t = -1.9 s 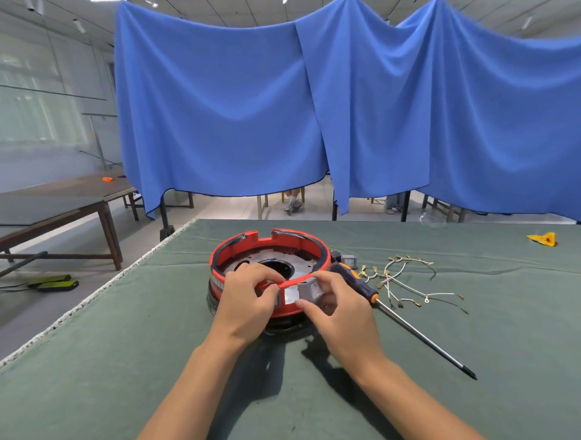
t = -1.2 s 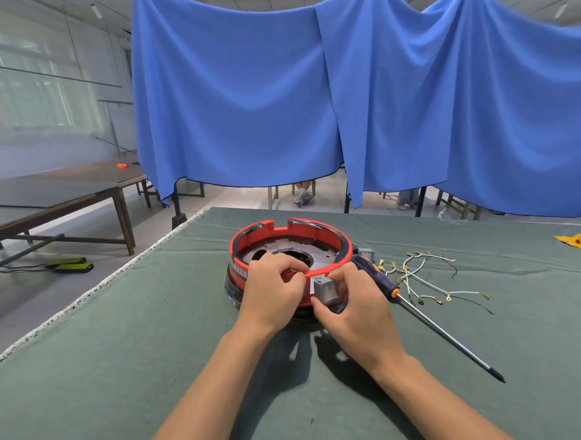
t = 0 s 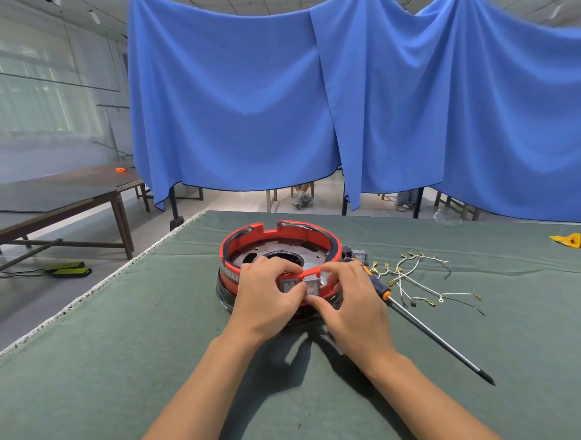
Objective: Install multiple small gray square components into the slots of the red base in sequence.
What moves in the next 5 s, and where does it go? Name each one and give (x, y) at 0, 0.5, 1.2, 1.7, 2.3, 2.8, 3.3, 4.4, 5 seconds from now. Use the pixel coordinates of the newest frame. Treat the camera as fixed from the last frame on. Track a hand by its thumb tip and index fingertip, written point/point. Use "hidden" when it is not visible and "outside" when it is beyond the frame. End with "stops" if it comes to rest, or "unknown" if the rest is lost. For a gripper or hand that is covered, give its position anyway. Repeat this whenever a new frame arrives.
gray square component: (311, 286) (304, 286) (312, 284) (301, 282) (299, 288) (304, 284) stops
left hand: (305, 278)/(305, 268) (312, 272)/(304, 265) (311, 270)/(305, 269) (315, 284)/(305, 267) (311, 274)/(304, 270) (311, 274)/(306, 270) (312, 274)/(307, 271) (308, 273)/(307, 268) (308, 271)/(306, 263)
right hand: (307, 295)/(317, 270) (315, 277)/(309, 262) (312, 270)/(312, 267) (310, 289)/(310, 268) (313, 276)/(308, 267) (335, 258)/(329, 253) (371, 264)/(349, 252) (357, 264)/(351, 251) (354, 262)/(352, 256)

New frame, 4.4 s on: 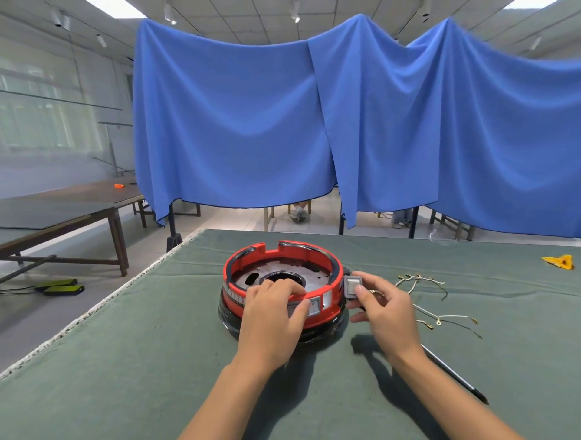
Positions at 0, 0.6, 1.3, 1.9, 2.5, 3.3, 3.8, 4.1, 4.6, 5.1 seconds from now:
gray square component: (352, 286) (350, 285) (326, 301) (343, 299) (330, 308) (317, 318) stops
left hand: (308, 295)/(308, 290) (309, 294)/(306, 286) (320, 310)/(331, 284) (319, 303)/(317, 284) (320, 303)/(317, 285) (321, 305)/(310, 305) (299, 312)/(311, 298) stops
right hand: (356, 286)/(350, 274) (353, 284)/(351, 279) (328, 316)/(318, 284) (334, 306)/(346, 303) (322, 322)/(337, 318) (313, 318)/(326, 326) (321, 313)/(328, 318) (321, 314)/(327, 317) (320, 315)/(324, 314) (330, 313)/(324, 310)

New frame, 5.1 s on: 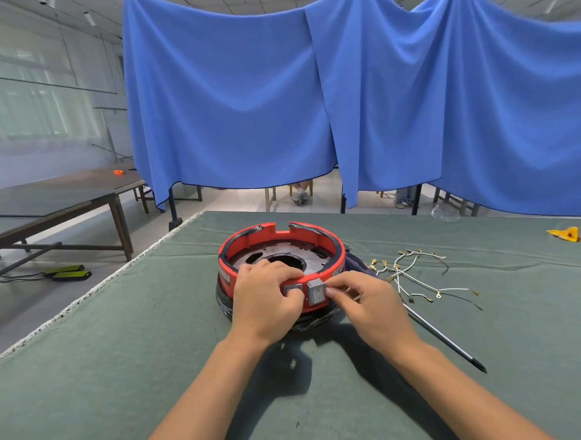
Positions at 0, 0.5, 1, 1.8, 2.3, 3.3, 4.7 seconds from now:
round red base: (281, 273) (283, 273) (285, 272) (290, 272) (290, 273) (282, 285) (254, 268)
gray square component: (315, 291) (317, 292) (317, 291) (318, 287) (319, 293) (243, 245) (243, 245)
left hand: (295, 286)/(307, 274) (313, 277)/(308, 275) (313, 277)/(314, 275) (321, 290)/(320, 267) (319, 280)/(319, 272) (297, 266)/(286, 290) (309, 257)/(296, 271)
right hand: (328, 288)/(322, 286) (319, 282)/(320, 256) (316, 281)/(318, 271) (318, 294)/(317, 273) (321, 281)/(319, 272) (349, 289)/(331, 259) (336, 245)/(340, 236)

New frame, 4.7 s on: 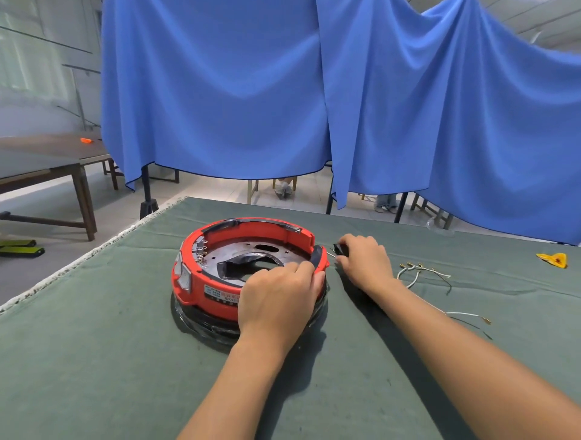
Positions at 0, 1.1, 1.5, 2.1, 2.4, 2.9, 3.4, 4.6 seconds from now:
round red base: (250, 277) (290, 300) (281, 299) (286, 300) stops
black power socket: (340, 249) (379, 266) (353, 280) (354, 276) (352, 276) (348, 286) (335, 290) (341, 277)
left hand: (316, 269)/(299, 284) (304, 259)/(298, 282) (304, 281)/(295, 309) (301, 278)/(311, 260) (348, 282)/(364, 257) (374, 308)/(359, 265) (342, 285)/(343, 280) (307, 274)/(321, 284)
right hand: (337, 253)/(341, 242) (364, 259)/(365, 263) (323, 286)/(330, 268) (342, 277)/(342, 282) (342, 269)/(335, 273) (350, 264)/(332, 276) (337, 272)/(331, 286) (328, 285)/(331, 266)

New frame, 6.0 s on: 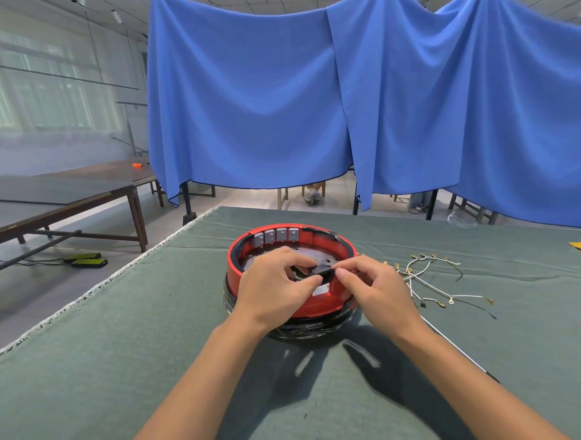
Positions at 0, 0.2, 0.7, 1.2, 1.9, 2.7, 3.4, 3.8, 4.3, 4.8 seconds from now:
round red base: (292, 278) (292, 278) (292, 278) (291, 278) (293, 279) (289, 276) (295, 271) (297, 283) (283, 297) (304, 296)
black power socket: (325, 275) (324, 275) (322, 281) (323, 280) (321, 288) (315, 282) (311, 285) (230, 253) stops
left hand: (321, 275)/(318, 262) (319, 275)/(317, 262) (315, 271)/(320, 270) (319, 261)/(308, 273) (292, 262)/(289, 285) (284, 264)/(279, 296) (284, 260)/(284, 275) (280, 265)/(289, 287) (317, 269)/(306, 288) (281, 267)/(257, 293)
right hand: (339, 270)/(330, 274) (335, 269)/(330, 274) (325, 271)/(327, 274) (331, 263)/(329, 267) (317, 269)/(323, 284) (316, 282)/(322, 293) (304, 277)/(315, 283) (346, 261)/(336, 268) (346, 259)/(335, 287) (355, 269)/(354, 258)

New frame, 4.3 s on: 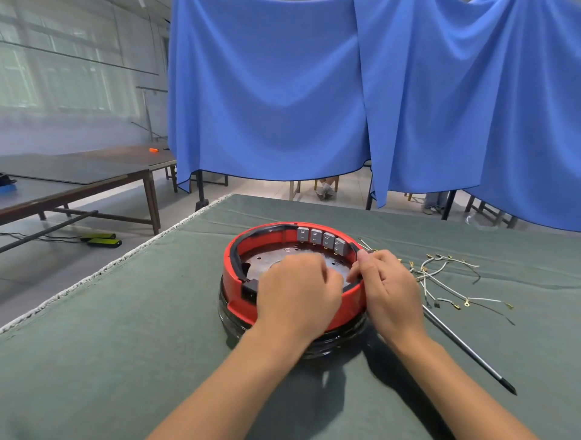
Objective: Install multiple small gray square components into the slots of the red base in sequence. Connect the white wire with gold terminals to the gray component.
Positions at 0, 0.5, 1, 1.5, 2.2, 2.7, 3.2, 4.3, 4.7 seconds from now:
round red base: (295, 286) (316, 287) (293, 286) (290, 272) (294, 270) stops
bunch of white wires with gold terminals: (438, 279) (438, 279) (438, 279) (442, 272) (422, 271) (395, 244) (370, 262) stops
left hand: (331, 260)/(319, 279) (294, 255)/(269, 280) (372, 282)/(360, 276) (348, 269)/(346, 261) (343, 298)/(344, 274) (344, 266)/(353, 263) (341, 232)/(348, 247) (316, 231)/(334, 237) (307, 230)/(324, 238)
right hand: (362, 252)/(348, 280) (370, 263)/(369, 253) (380, 266)/(374, 263) (430, 290)/(435, 273) (418, 261)/(418, 267) (416, 228)/(416, 234) (337, 269)/(337, 271) (380, 273)/(380, 255) (376, 277)/(374, 272)

